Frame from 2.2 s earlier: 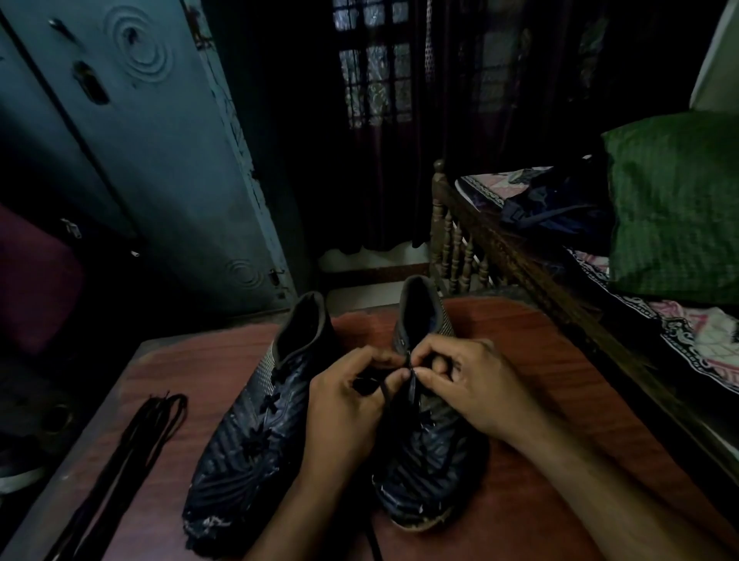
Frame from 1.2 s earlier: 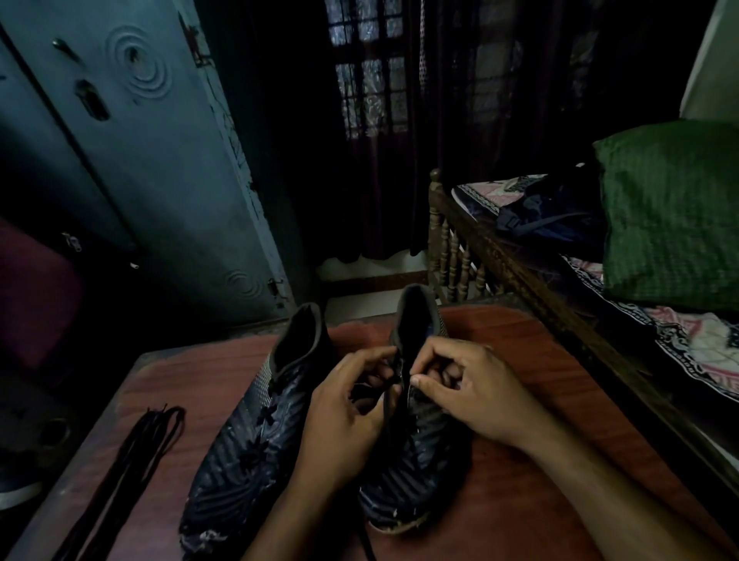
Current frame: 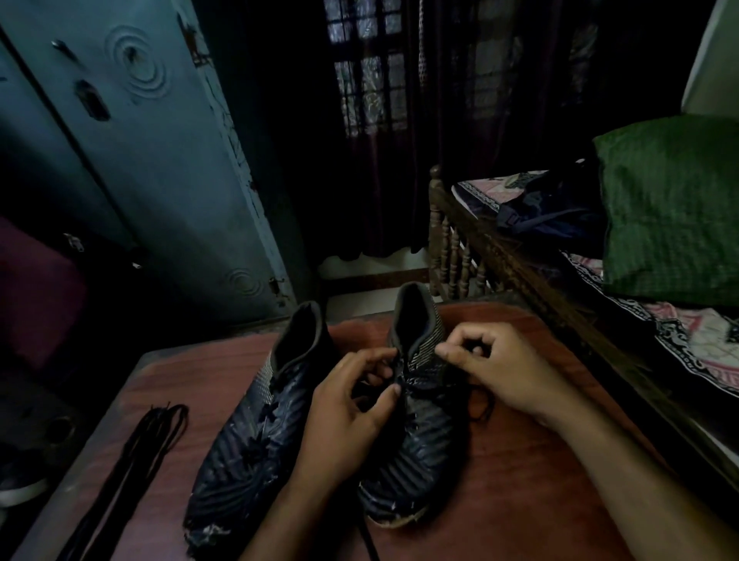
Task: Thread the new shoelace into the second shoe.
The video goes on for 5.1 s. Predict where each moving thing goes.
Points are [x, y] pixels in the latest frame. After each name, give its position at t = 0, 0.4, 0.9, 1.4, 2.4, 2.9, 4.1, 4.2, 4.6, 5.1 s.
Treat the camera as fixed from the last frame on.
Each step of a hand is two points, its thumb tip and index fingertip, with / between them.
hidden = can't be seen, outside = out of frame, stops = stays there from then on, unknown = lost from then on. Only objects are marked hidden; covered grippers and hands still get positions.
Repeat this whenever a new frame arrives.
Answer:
dark striped football shoe: [412, 414] [415, 412] [416, 414] [418, 414] [438, 447] [447, 437] [408, 412] [414, 412] [430, 422] [444, 440]
black shoelace: [433, 382] [443, 363] [427, 378] [426, 390] [440, 381] [441, 376] [395, 388] [398, 383] [439, 350] [444, 345]
left hand: [397, 386]/[402, 354] [397, 387]/[399, 356] [398, 388]/[400, 355] [398, 402]/[403, 333] [408, 418]/[414, 385] [411, 405]/[416, 351] [398, 348]/[415, 380] [407, 316]/[419, 359] [487, 236]/[512, 270] [441, 306]/[472, 266]
right hand: [435, 346]/[445, 363] [510, 294]/[493, 311] [430, 364]/[460, 351] [453, 315]/[457, 335] [473, 300]/[464, 316] [470, 305]/[462, 309] [417, 366]/[405, 353] [430, 355]/[418, 351] [432, 351]/[444, 371] [417, 358]/[457, 284]

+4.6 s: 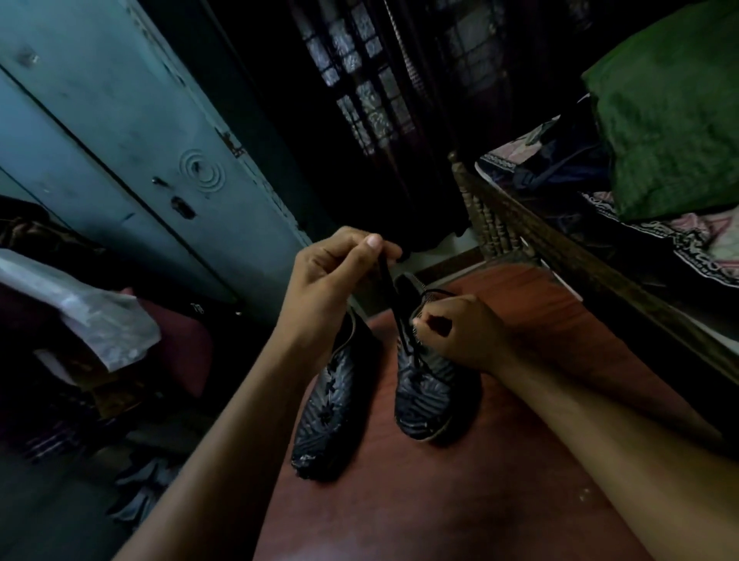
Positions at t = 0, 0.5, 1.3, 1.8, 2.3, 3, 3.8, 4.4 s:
dark striped football shoe: [421, 364] [414, 368] [414, 368] [430, 367] [426, 369] [435, 368] stops
black shoelace: [398, 312] [399, 308] [400, 356] [437, 357] [434, 362] [450, 355] [447, 356] [449, 361]
left hand: [374, 240]/[395, 254] [391, 284]/[404, 253] [365, 362]/[374, 331] [389, 347]/[400, 319] [400, 343]/[397, 319] [411, 353]/[415, 332] [412, 344]/[419, 337] [412, 347]/[409, 348]
right hand: [415, 316]/[433, 329] [385, 321]/[395, 267] [445, 283]/[431, 280] [429, 302]/[419, 297] [418, 324]/[418, 321] [427, 340]/[423, 340] [421, 346]/[423, 339] [419, 349]/[422, 338]

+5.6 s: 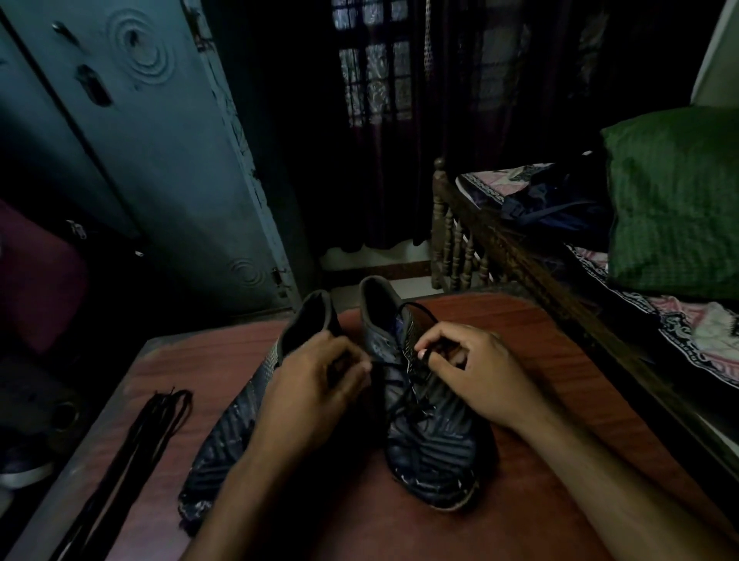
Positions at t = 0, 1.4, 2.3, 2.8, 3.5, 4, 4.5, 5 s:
dark striped football shoe: [420, 399] [419, 399] [420, 399] [418, 398] [419, 401] [421, 403] [419, 402] [444, 390]
black shoelace: [404, 382] [406, 364] [400, 369] [398, 364] [396, 366] [409, 376] [408, 376] [431, 358]
left hand: [367, 363]/[367, 364] [358, 354]/[367, 358] [378, 361]/[381, 366] [328, 341]/[342, 351] [353, 358]/[368, 354] [398, 376]/[408, 362] [397, 370]/[405, 361] [420, 356]/[429, 349]
right hand: [425, 354]/[419, 352] [436, 332]/[437, 352] [413, 369]/[410, 366] [420, 364]/[414, 352] [411, 372]/[407, 366] [413, 376]/[409, 372] [417, 378]/[413, 376] [434, 351]/[425, 349]

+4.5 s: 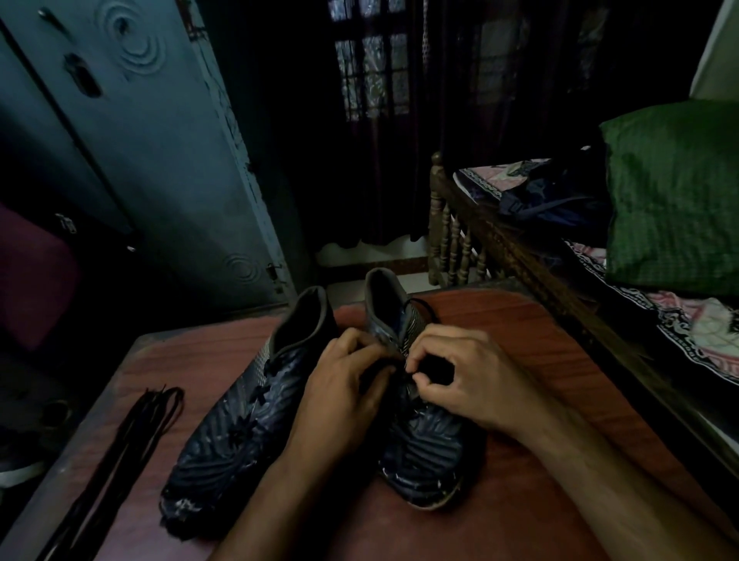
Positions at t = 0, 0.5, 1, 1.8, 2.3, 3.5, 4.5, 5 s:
dark striped football shoe: [416, 399] [441, 387] [439, 392] [443, 391] [438, 384] [438, 410] [449, 415] [446, 417]
black shoelace: [404, 372] [427, 354] [429, 368] [433, 355] [425, 359] [421, 379] [421, 381] [428, 375]
left hand: [393, 367]/[401, 358] [417, 353]/[426, 345] [426, 359]/[424, 347] [431, 350]/[422, 354] [395, 328]/[399, 340] [397, 329]/[407, 339] [383, 401]/[366, 407] [330, 391]/[340, 408]
right hand: [413, 375]/[409, 373] [430, 347]/[421, 345] [438, 360]/[428, 362] [437, 353]/[427, 346] [439, 338]/[430, 330] [461, 318]/[444, 310] [443, 327]/[425, 306] [451, 301]/[435, 309]

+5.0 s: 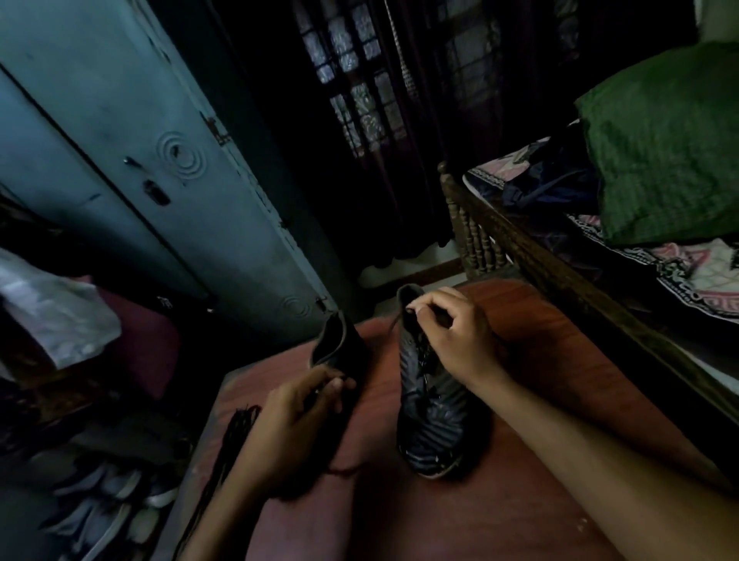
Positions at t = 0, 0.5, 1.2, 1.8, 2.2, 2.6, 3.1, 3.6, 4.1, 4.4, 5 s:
dark striped football shoe: [432, 387] [438, 391] [428, 389] [427, 390] [432, 388] [431, 389] [433, 389] [426, 384] [434, 375] [431, 385] [433, 340]
black shoelace: [410, 359] [405, 343] [415, 370] [414, 367] [420, 362] [411, 361] [415, 364] [409, 356] [405, 345] [395, 352] [357, 351]
left hand: [341, 380]/[350, 391] [391, 348]/[396, 371] [397, 350]/[387, 340] [401, 352]/[393, 341] [403, 355]/[409, 326] [402, 357]/[401, 346] [403, 357]/[398, 334] [406, 357]/[400, 354] [397, 356]/[388, 362] [389, 353]/[385, 359] [362, 346]/[388, 342]
right hand: [418, 302]/[411, 310] [399, 309]/[415, 323] [393, 337]/[396, 322] [409, 346]/[401, 341] [420, 339]/[415, 339] [410, 350]/[406, 350] [411, 353]/[410, 354] [414, 348]/[402, 346] [414, 337]/[419, 333] [398, 356]/[395, 350] [372, 371]/[356, 353]

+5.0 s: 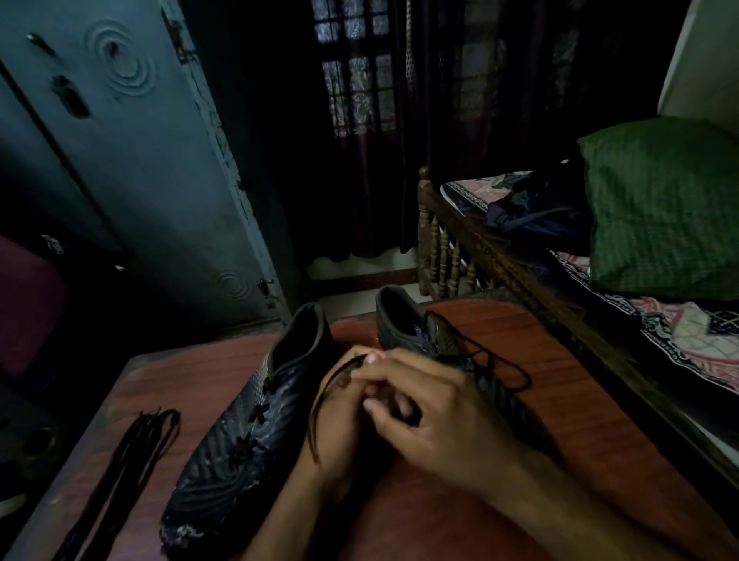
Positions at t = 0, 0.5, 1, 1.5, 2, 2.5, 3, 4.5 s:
dark striped football shoe: [462, 368] [445, 347] [462, 368] [455, 402] [430, 413] [419, 413] [415, 416] [476, 436]
black shoelace: [352, 365] [358, 366] [404, 366] [423, 372] [409, 370] [400, 369] [400, 367] [419, 363]
left hand: [358, 359]/[393, 359] [390, 353]/[405, 366] [400, 369]/[391, 379] [416, 387]/[402, 373] [377, 360]/[382, 377] [368, 354]/[375, 367] [368, 358]/[374, 367] [335, 333]/[354, 363]
right hand: [370, 396]/[354, 368] [381, 397]/[386, 389] [364, 441]/[353, 428] [448, 338]/[428, 315] [435, 345]/[411, 329] [441, 336]/[429, 311] [419, 337]/[412, 333] [455, 312]/[462, 320]

